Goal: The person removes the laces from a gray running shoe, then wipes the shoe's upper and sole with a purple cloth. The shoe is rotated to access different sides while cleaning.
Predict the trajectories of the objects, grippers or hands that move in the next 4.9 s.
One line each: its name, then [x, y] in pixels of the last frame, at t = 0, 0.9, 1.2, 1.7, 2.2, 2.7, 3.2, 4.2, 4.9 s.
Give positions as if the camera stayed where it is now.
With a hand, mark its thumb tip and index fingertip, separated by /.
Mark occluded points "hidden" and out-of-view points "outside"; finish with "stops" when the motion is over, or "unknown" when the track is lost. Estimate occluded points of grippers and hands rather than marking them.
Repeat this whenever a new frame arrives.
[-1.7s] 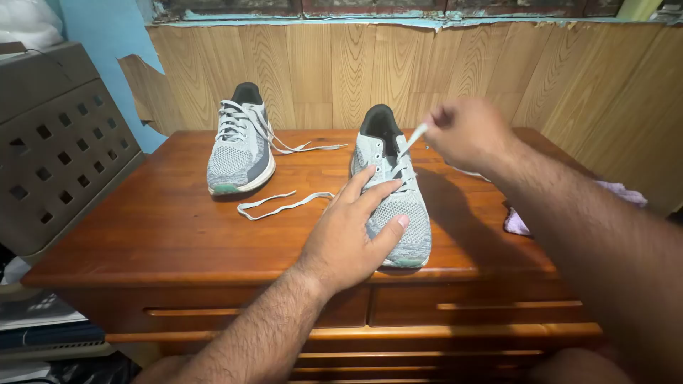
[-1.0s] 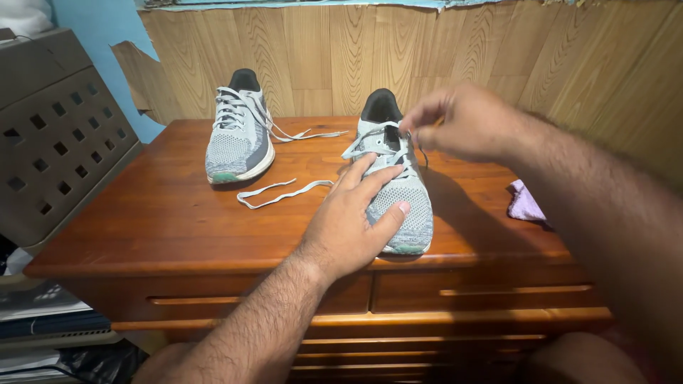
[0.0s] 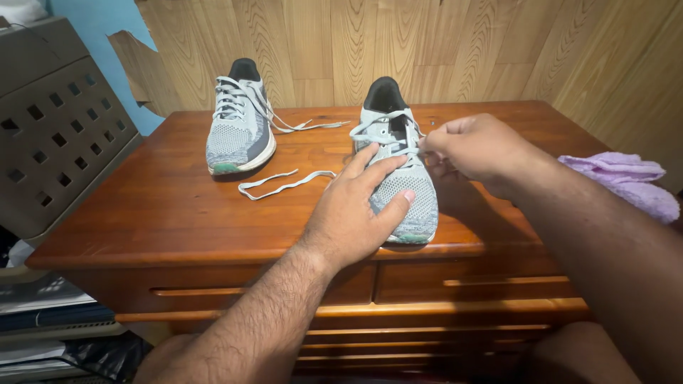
gray running shoe: [396, 167] [396, 167] [395, 165] [395, 166] [395, 166] [397, 166] [396, 168] [400, 153] [396, 158]
light gray shoelace: [397, 143] [395, 143] [394, 139] [395, 149] [396, 149] [401, 150] [400, 151] [405, 157] [398, 161]
right hand: [422, 143]/[423, 157] [411, 139]/[413, 128] [393, 97]/[392, 90] [413, 140]/[420, 145] [452, 133]/[450, 141] [448, 138]/[451, 148] [424, 144]/[420, 136] [432, 163]/[421, 154] [421, 160]/[413, 154]

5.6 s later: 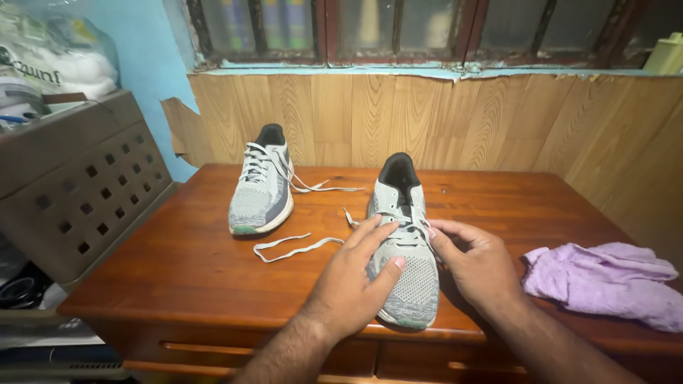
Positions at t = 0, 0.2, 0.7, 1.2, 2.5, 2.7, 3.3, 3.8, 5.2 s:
left hand: [399, 264]/[392, 225] [398, 262]/[391, 224] [387, 258]/[381, 229] [393, 259]/[385, 226] [397, 258]/[384, 223] [395, 259]/[383, 224] [396, 259]/[385, 224] [393, 259]/[382, 224] [365, 231]/[362, 227]
right hand: [429, 237]/[423, 227] [429, 233]/[421, 225] [427, 239]/[420, 229] [432, 232]/[426, 224] [439, 221]/[435, 221] [475, 218]/[470, 219] [428, 222]/[427, 224] [474, 221]/[476, 220] [458, 226]/[457, 220]

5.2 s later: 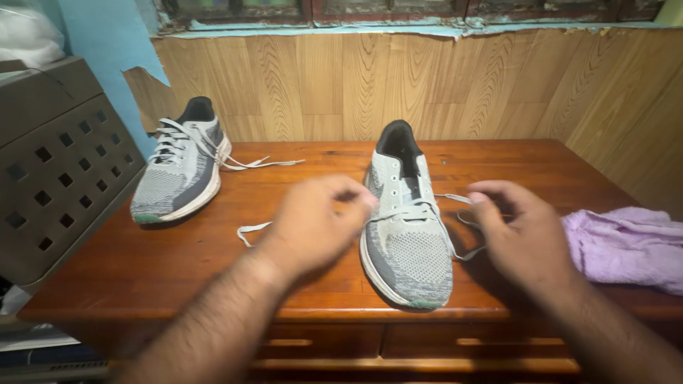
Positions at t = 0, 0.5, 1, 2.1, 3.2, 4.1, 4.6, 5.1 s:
light gray shoelace: [412, 212] [407, 207] [409, 196] [402, 207] [410, 200] [409, 204] [402, 208] [411, 209]
left hand: [367, 207]/[364, 202] [374, 224]/[376, 216] [375, 182]/[374, 164] [411, 242]/[394, 189] stops
right hand: [470, 202]/[468, 195] [451, 198]/[453, 197] [461, 147]/[452, 130] [408, 211]/[406, 218] [409, 180]/[414, 189] [426, 174]/[424, 181] [422, 220]/[420, 219] [428, 192]/[439, 210]

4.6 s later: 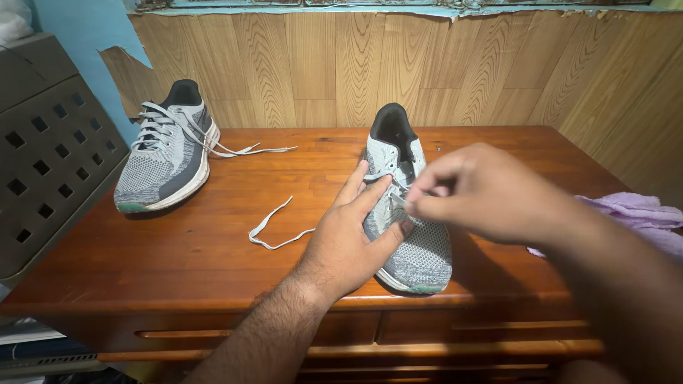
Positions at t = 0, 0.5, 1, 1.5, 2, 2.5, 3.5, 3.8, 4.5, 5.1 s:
light gray shoelace: [400, 196] [409, 198] [387, 217] [408, 213] [419, 204] [397, 205] [422, 213] [422, 203] [393, 185] [342, 190]
left hand: [408, 228]/[388, 178] [408, 228]/[389, 180] [408, 232]/[388, 179] [404, 232]/[385, 179] [409, 229]/[385, 179] [406, 230]/[389, 179] [407, 228]/[391, 174] [408, 232]/[413, 199] [396, 223]/[390, 216] [258, 179]/[266, 193]
right hand: [420, 209]/[418, 208] [427, 180]/[437, 198] [381, 208]/[406, 205] [426, 211]/[428, 217] [472, 202]/[464, 204] [386, 214]/[390, 213] [464, 196]/[465, 186] [446, 219]/[454, 225] [430, 179]/[410, 142] [408, 207]/[417, 182]

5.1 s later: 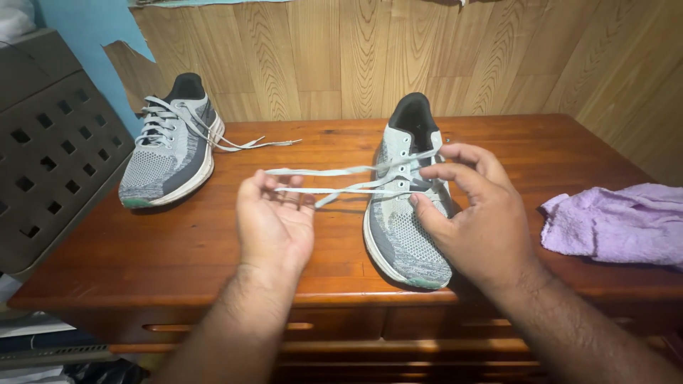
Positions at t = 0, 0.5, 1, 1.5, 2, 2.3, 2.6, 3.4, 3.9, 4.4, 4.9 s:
light gray shoelace: [347, 183] [324, 184] [323, 201] [310, 203] [309, 206] [310, 207] [307, 206] [309, 206] [309, 205] [311, 199] [308, 194]
left hand: [260, 173]/[268, 187] [228, 145]/[232, 156] [269, 157]/[242, 172] [427, 242]/[408, 167] stops
right hand: [415, 201]/[424, 174] [421, 199]/[425, 186] [421, 199]/[428, 185] [442, 187]/[427, 176] [466, 166]/[457, 177] [443, 163]/[452, 198] [453, 183]/[451, 205] [456, 171]/[461, 191] [464, 173]/[466, 176] [445, 178]/[440, 182] [486, 169]/[485, 172]

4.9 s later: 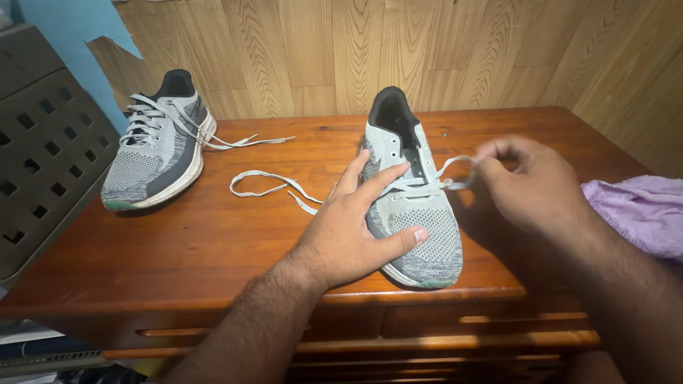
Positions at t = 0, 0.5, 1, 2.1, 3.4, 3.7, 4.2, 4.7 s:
left hand: [425, 243]/[404, 168] [424, 242]/[403, 168] [422, 246]/[402, 169] [421, 241]/[395, 171] [418, 246]/[405, 191] [417, 245]/[402, 191] [418, 246]/[411, 181] [421, 241]/[391, 165]
right hand: [484, 166]/[483, 168] [497, 167]/[503, 172] [491, 164]/[499, 166] [445, 186]/[432, 179] [436, 197]/[435, 189] [441, 181]/[443, 170] [406, 139]/[379, 114] [408, 205]/[416, 196]

